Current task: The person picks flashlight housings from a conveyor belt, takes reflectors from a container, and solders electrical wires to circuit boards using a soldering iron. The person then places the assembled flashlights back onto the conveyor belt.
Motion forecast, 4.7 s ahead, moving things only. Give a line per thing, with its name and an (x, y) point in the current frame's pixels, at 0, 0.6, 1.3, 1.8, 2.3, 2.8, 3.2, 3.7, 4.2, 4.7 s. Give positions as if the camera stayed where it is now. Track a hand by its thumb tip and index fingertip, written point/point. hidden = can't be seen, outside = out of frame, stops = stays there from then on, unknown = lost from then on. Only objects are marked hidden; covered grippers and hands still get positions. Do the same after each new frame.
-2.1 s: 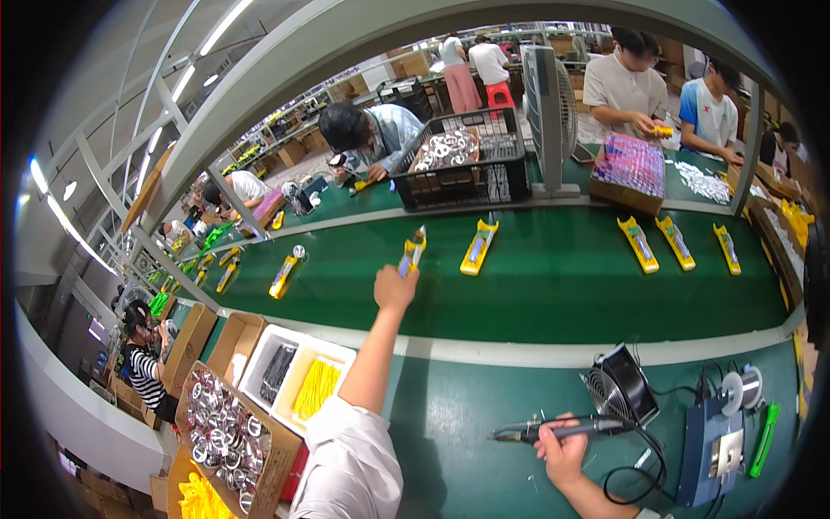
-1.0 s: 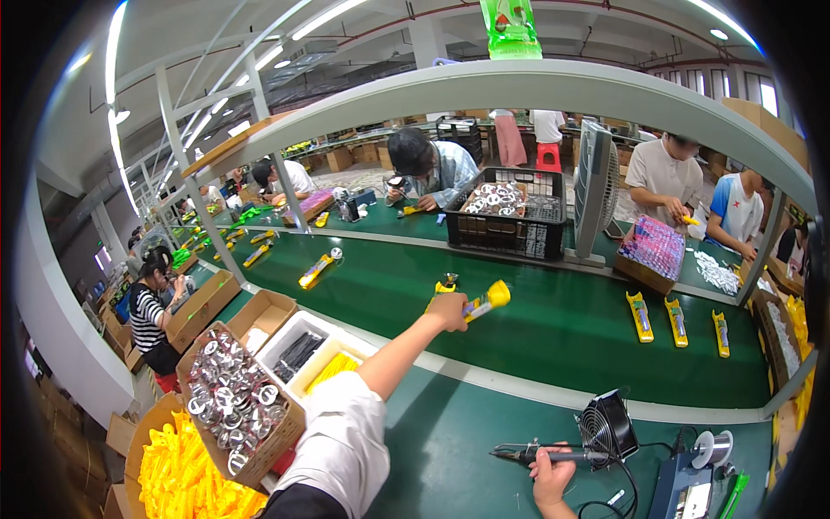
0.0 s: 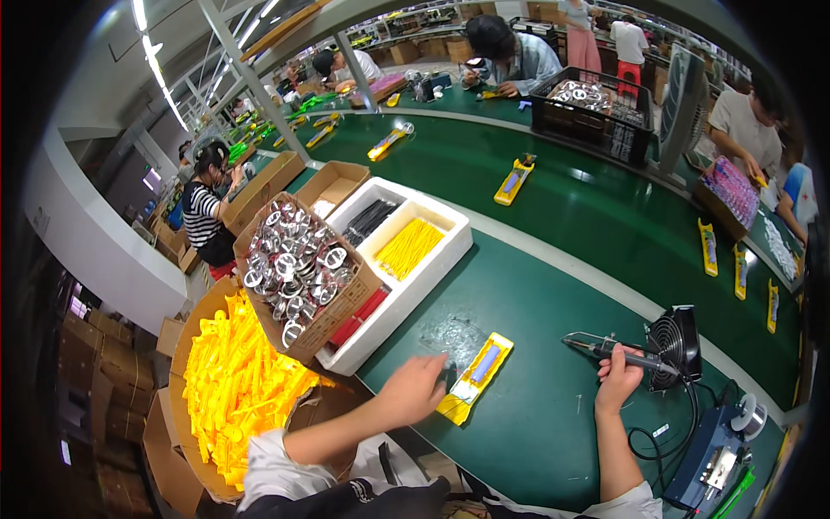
yellow flashlight housing with battery and circuit board: (476, 378) (490, 401) stops
soldering iron: (620, 353) (640, 358) (638, 359) (636, 359) (633, 361) (631, 359) (622, 354) (574, 346) (571, 356) (562, 451)
silver reflector with wires: hidden hidden (306, 314) (302, 318) (417, 396) (426, 385) (419, 407) (430, 419) (436, 424) (443, 427)
left hand: (440, 384)/(442, 355) (475, 432)/(477, 401) (304, 313)/(309, 308) (298, 311)/(294, 297) (412, 383)/(412, 374) (437, 382)/(433, 379) (438, 402)/(436, 400) (446, 412)/(442, 410) (452, 415)/(448, 413) (458, 418)/(455, 416)
right hand: (619, 344)/(618, 349) (640, 346)/(635, 350) (636, 344)/(631, 348) (635, 348)/(631, 351) (636, 349)/(632, 351) (635, 349)/(632, 351) (622, 343)/(623, 347) (568, 333)/(577, 336) (569, 347)/(577, 348) (568, 444)/(577, 449)

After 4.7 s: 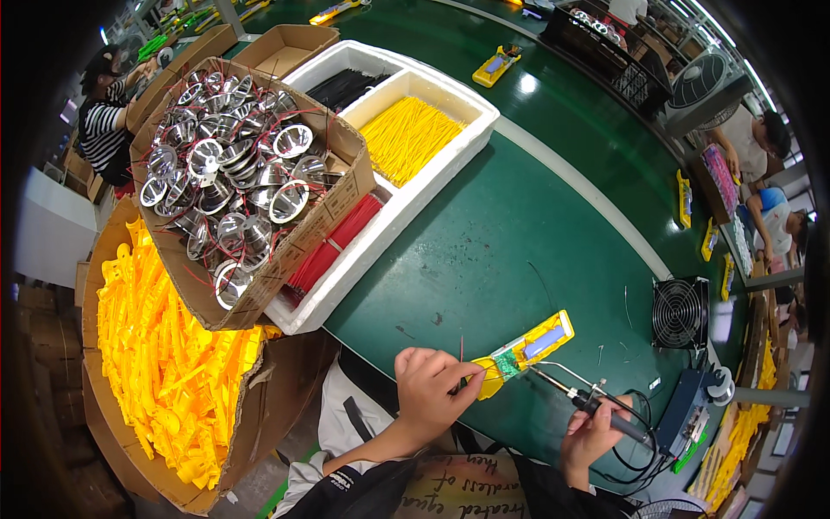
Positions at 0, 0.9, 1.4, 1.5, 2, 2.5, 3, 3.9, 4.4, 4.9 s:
soldering iron: (597, 407) (567, 412) (566, 416) (566, 416) (568, 417) (566, 416) (573, 419) (593, 410) (592, 407) (639, 400)
silver reflector with wires: (458, 385) (463, 388) (463, 388) (464, 388) (462, 387) (462, 385) (460, 387) (443, 382) (447, 377) (432, 381)
left hand: (476, 371)/(474, 371) (480, 372)/(479, 372) (481, 372)/(480, 372) (480, 372)/(479, 372) (480, 371)/(479, 371) (479, 370)/(479, 368) (477, 371)/(476, 369) (465, 380)/(468, 365) (483, 393)/(482, 385) (462, 393)/(466, 389)
right hand: (608, 403)/(607, 404) (573, 408)/(576, 408) (570, 413)/(577, 413) (570, 413)/(577, 413) (571, 416)/(577, 414) (569, 411)/(576, 412) (577, 417)/(583, 415) (597, 408)/(599, 410) (598, 402)/(600, 406) (648, 394)/(647, 400)

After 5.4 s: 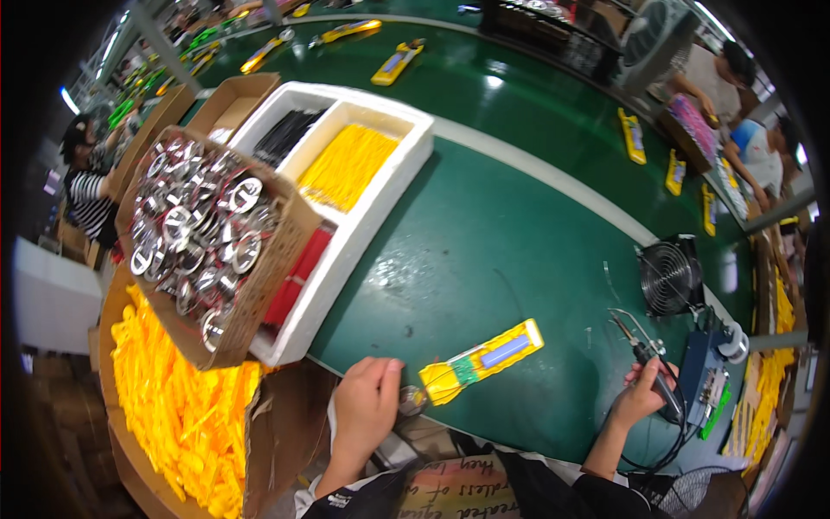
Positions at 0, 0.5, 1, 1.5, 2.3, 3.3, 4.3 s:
soldering iron: (648, 365) (647, 361) (653, 372) (583, 409) (541, 412) (541, 416) (655, 329)
left hand: (394, 366)/(396, 369) (426, 388)/(420, 381) (424, 379)/(422, 374) (448, 385)/(444, 382) (446, 386)/(443, 383) unknown
right hand: (655, 359)/(654, 361) (653, 358)/(653, 360) (664, 372)/(661, 371) (594, 408)/(596, 403) (542, 410)/(552, 406) (539, 416)/(551, 412) (659, 326)/(660, 326)

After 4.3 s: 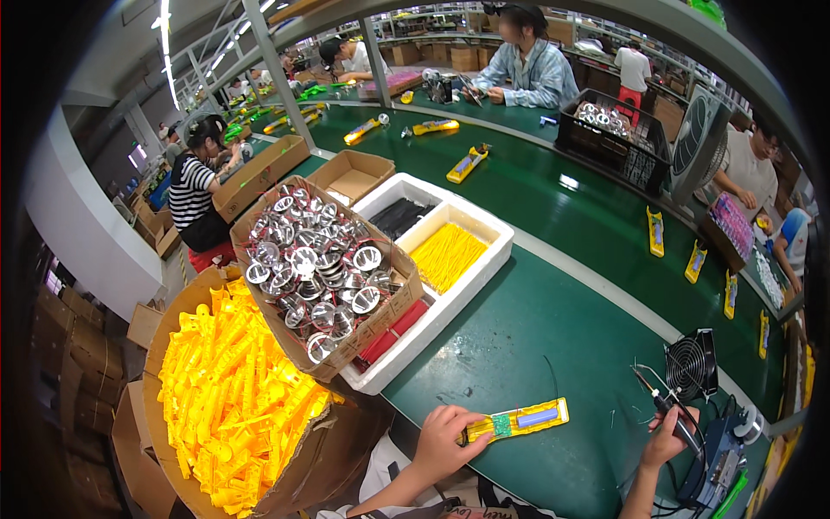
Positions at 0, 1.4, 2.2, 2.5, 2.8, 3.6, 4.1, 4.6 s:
yellow flashlight housing with battery and circuit board: (516, 422) (526, 437) (527, 446) stops
soldering iron: (670, 411) (675, 413) (648, 415) (654, 413) (652, 416) (611, 455) (606, 458) (605, 459)
silver reflector with wires: (460, 436) (545, 388) (581, 441) stops
left hand: (486, 434)/(481, 421) (517, 452)/(522, 415) (501, 460)/(513, 440) (502, 463)/(516, 450) (521, 468)/(528, 461) (520, 462)/(521, 460) stops
right hand: (674, 407)/(675, 409) (684, 411)/(683, 409) (652, 405)/(654, 409) (658, 407)/(659, 410) (659, 409)/(659, 411) (613, 450)/(619, 452) (603, 455)/(608, 454) (601, 455)/(607, 454)

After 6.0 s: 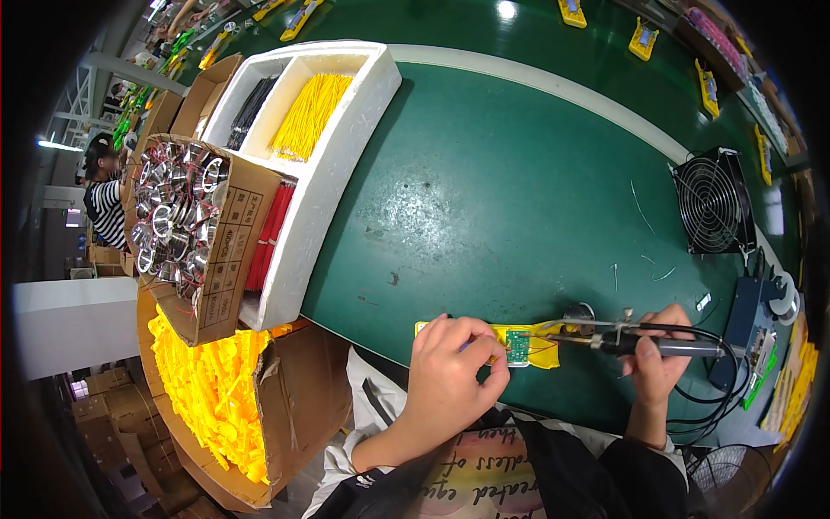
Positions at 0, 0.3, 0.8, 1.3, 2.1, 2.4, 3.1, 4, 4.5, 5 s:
soldering iron: (638, 344) (667, 325) (660, 326) (611, 349) (606, 349) (606, 348) (606, 349) (643, 344) (659, 333) (658, 311)
left hand: (495, 357)/(494, 355) (493, 358)/(492, 356) (494, 354)/(491, 349) (494, 357)/(491, 353) (497, 355)/(493, 354) (495, 356)/(492, 354) (494, 356)/(493, 353) (493, 355)/(492, 353) (493, 354)/(492, 352) (321, 366)/(352, 348)
right hand: (641, 337)/(647, 331) (675, 317)/(675, 317) (670, 313)/(671, 314) (604, 344)/(613, 344) (602, 345)/(610, 345) (601, 346)/(611, 346) (602, 349)/(610, 347) (647, 336)/(652, 333) (665, 323)/(667, 320) (663, 299)/(667, 303)

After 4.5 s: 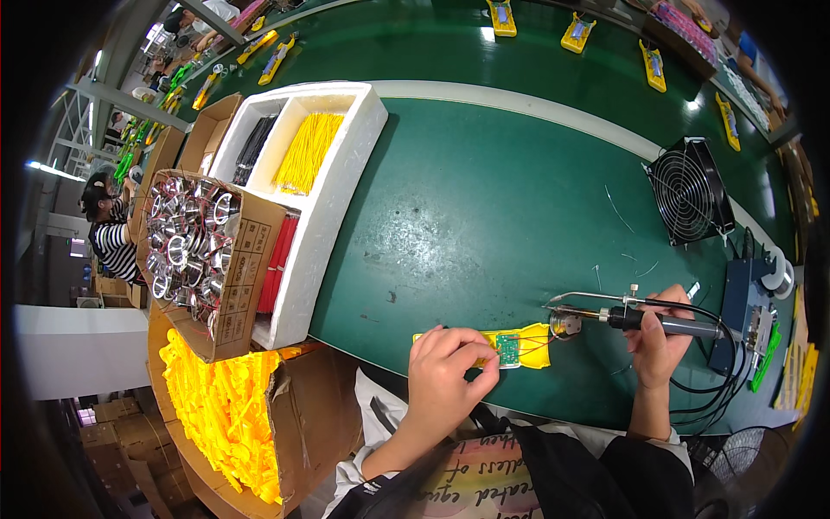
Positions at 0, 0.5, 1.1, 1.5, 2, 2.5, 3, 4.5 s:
soldering iron: (643, 320) (642, 301) (643, 288) (642, 289) (619, 329) (596, 346) (596, 346) hidden
left hand: (488, 358)/(486, 356) (329, 379)/(358, 363) (421, 406)/(434, 388) (437, 393)/(441, 383) (473, 375)/(477, 370) (483, 373)/(486, 364) (485, 370)/(487, 363) (481, 366)/(482, 363)
right hand: (647, 309)/(650, 307) (644, 288)/(650, 292) (646, 277)/(652, 284) (645, 277)/(649, 283) (619, 320)/(626, 317) (595, 347)/(602, 341) (591, 349)/(599, 345) unknown

